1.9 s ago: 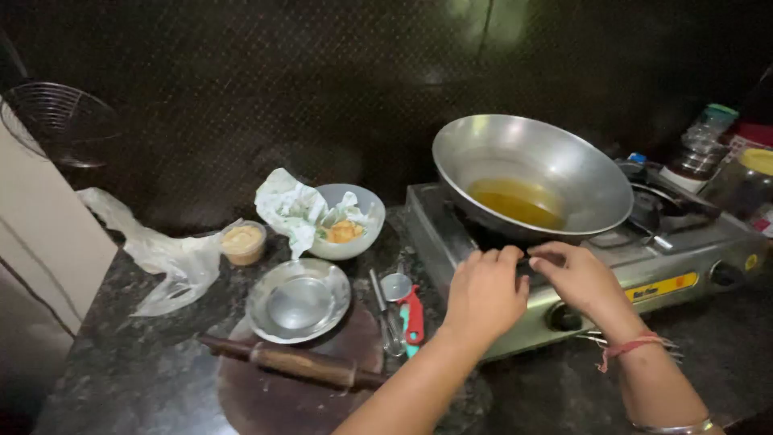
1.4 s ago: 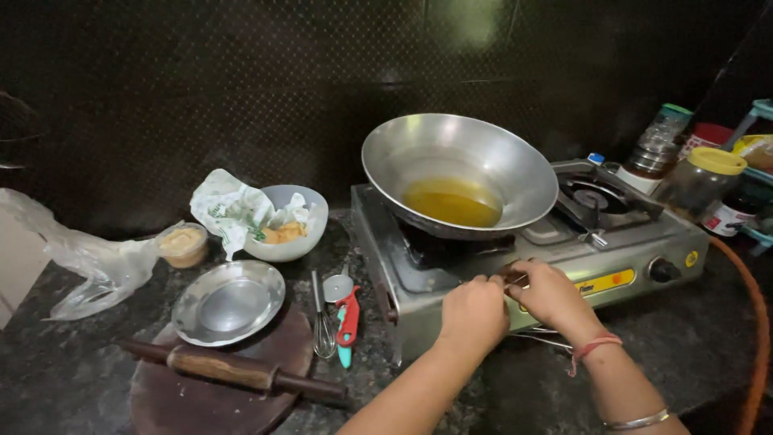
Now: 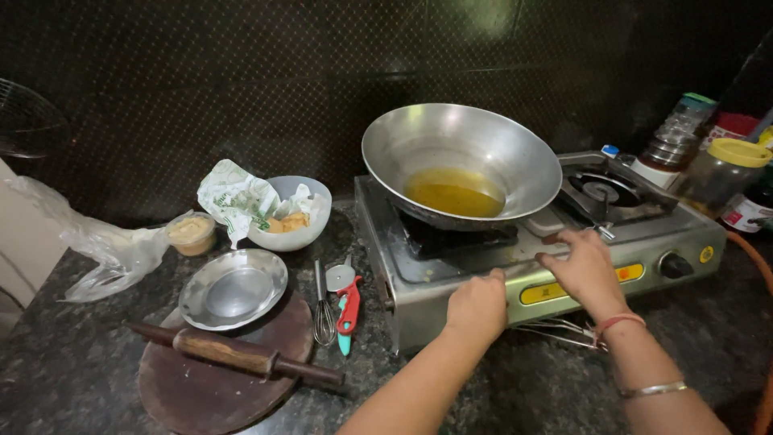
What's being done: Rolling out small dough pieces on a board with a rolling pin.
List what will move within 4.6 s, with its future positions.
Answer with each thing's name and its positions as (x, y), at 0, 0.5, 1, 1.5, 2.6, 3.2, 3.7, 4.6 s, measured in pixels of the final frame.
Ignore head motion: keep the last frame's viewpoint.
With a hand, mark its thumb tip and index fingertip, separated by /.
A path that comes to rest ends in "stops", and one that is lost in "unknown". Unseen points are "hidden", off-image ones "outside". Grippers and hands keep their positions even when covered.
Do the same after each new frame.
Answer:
steel gas lighter: (589, 221) (581, 210) (558, 236) (523, 250) (498, 250) (497, 251) (519, 261) (541, 233)
left hand: (500, 301)/(494, 286) (526, 329)/(499, 291) (503, 313)/(498, 291) (500, 313)/(502, 310) (508, 305)/(494, 320) (503, 307)/(485, 312) (504, 306)/(483, 310) (501, 307)/(490, 319)
right hand: (540, 258)/(550, 242) (579, 243)/(578, 213) (558, 232)/(544, 231) (526, 247)/(511, 252) (498, 256)/(486, 251) (495, 256)/(486, 250) (523, 273)/(511, 261) (530, 272)/(542, 244)

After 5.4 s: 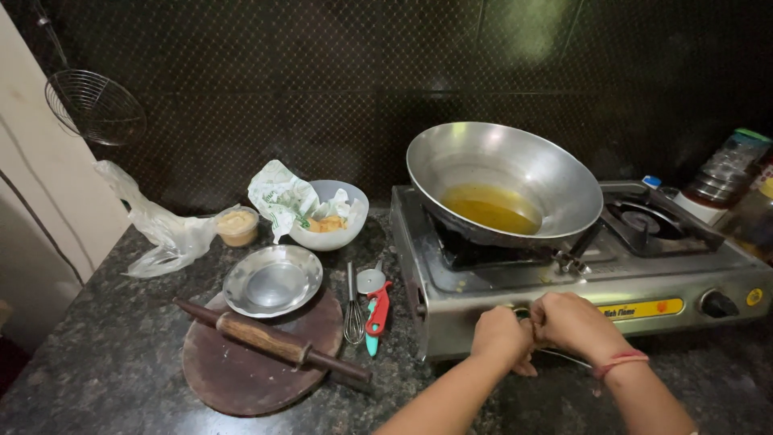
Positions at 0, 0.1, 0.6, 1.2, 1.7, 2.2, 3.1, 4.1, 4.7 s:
left hand: (527, 325)/(524, 351) (527, 323)/(523, 350) (526, 317)/(525, 345) (524, 318)/(530, 342) (528, 301)/(504, 318) (513, 165)/(504, 151) (498, 156)/(487, 138) (505, 152)/(492, 136) (511, 237)/(501, 229)
right hand: (536, 337)/(543, 328) (535, 334)/(542, 327) (534, 330)/(539, 323) (535, 328)/(537, 320) (534, 322)/(534, 312) (527, 166)/(519, 154) (512, 162)/(497, 142) (510, 159)/(500, 136) (513, 238)/(512, 222)

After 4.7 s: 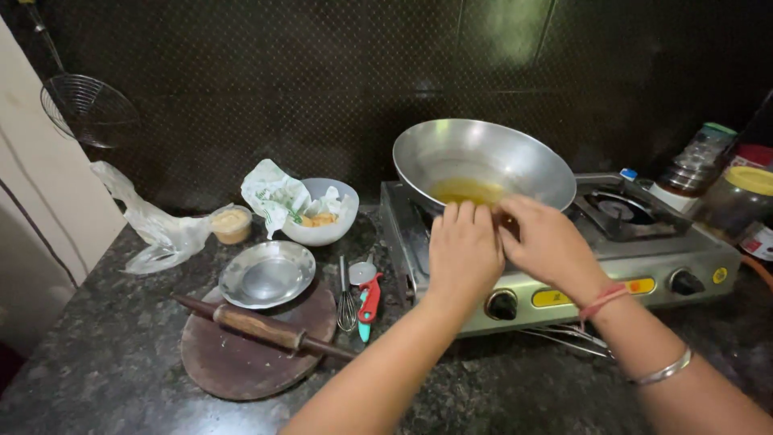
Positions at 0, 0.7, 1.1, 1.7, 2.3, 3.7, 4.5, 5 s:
left hand: (496, 230)/(487, 222) (494, 307)/(495, 303) (497, 305)/(500, 301) (496, 306)/(493, 303) (495, 308)/(492, 305) (514, 152)/(503, 115) (517, 164)/(503, 128) (518, 169)/(506, 135)
right hand: (498, 230)/(497, 216) (510, 311)/(513, 303) (515, 315)/(511, 304) (517, 320)/(513, 309) (517, 319)/(512, 310) (508, 171)/(504, 132) (509, 181)/(503, 144) (515, 186)/(507, 150)

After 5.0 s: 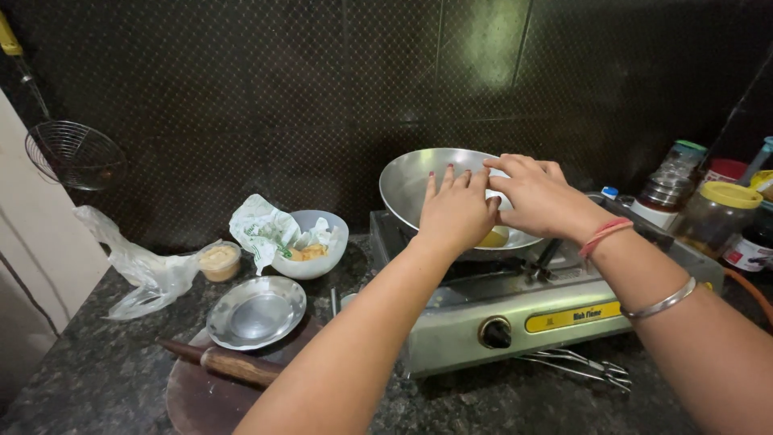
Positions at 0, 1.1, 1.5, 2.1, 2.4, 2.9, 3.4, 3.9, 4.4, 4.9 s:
left hand: (496, 200)/(482, 168) (498, 202)/(484, 169) (499, 203)/(483, 170) (503, 222)/(491, 198) (514, 284)/(502, 273) (494, 346)/(493, 334) (499, 343)/(498, 335) (501, 348)/(500, 337) (505, 353)/(501, 337) (510, 307)/(506, 305)
right hand: (494, 216)/(484, 182) (495, 217)/(484, 182) (494, 221)/(485, 186) (511, 233)/(497, 210) (523, 294)/(525, 285) (501, 353)/(514, 348) (501, 348)/(521, 361) (508, 352)/(525, 367) (521, 352)/(530, 365) (525, 313)/(531, 310)

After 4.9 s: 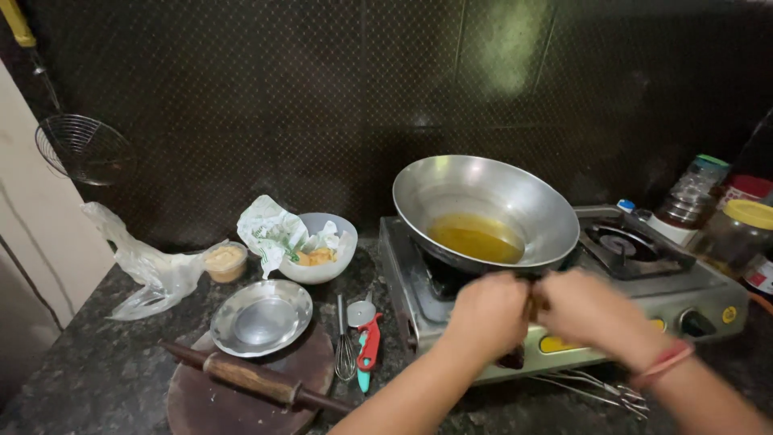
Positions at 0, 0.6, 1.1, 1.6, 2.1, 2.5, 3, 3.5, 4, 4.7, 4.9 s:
small steel plate: (261, 318) (261, 318) (261, 318) (256, 309) (280, 305) (242, 307) (219, 306) stops
plastic bag of flour: (152, 273) (152, 273) (152, 273) (152, 273) (152, 273) (155, 252) (162, 254) (138, 243) (173, 261) (182, 269) (171, 265)
left hand: (520, 309)/(516, 306) (478, 194)/(487, 173) (402, 210)/(412, 190) (221, 315)/(227, 302) (178, 304)/(177, 287) (170, 269)/(145, 269) (173, 268)/(176, 267) (145, 266)/(137, 276) (150, 284)/(132, 282) (144, 281)/(127, 281) (152, 277)/(155, 292)
right hand: (535, 315)/(541, 312) (498, 191)/(495, 176) (425, 208)/(424, 196) (282, 308)/(285, 283) (308, 300)/(316, 278) (269, 297)/(281, 273) (171, 261)/(180, 253) (144, 238)/(135, 238) (160, 268)/(155, 267) (204, 262)/(204, 263) (198, 260)/(197, 260)

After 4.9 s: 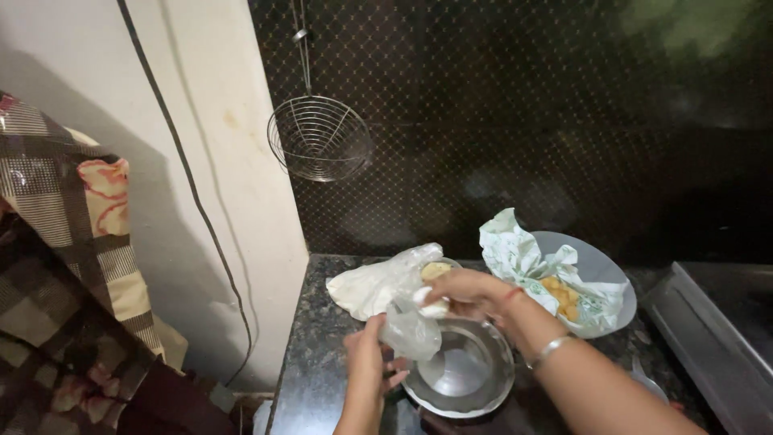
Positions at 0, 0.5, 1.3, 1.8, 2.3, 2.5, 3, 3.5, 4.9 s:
small steel plate: (458, 365) (458, 365) (458, 365) (456, 376) (453, 339) (458, 331) stops
plastic bag of flour: (384, 295) (378, 304) (369, 293) (367, 296) (367, 296) (361, 283) (358, 258) (367, 280) (355, 246)
small plastic tub of dough: (440, 272) (440, 272) (440, 272) (440, 293) (446, 283) (443, 308) (392, 362) (393, 360) (386, 369)
left hand: (380, 316)/(371, 329) (356, 310)/(364, 300) (385, 312)/(385, 315) (405, 373)/(390, 341) (416, 350)/(404, 328) (408, 317)/(396, 317) (354, 285)/(346, 273) (368, 326)/(373, 314) (386, 251)/(383, 238)
right hand: (424, 297)/(419, 295) (469, 372)/(464, 354) (463, 354)/(469, 336) (454, 315)/(450, 299) (460, 289)/(458, 267) (456, 322)/(459, 297) (420, 389)/(403, 367) (401, 379)/(394, 340) (397, 353)/(401, 356)

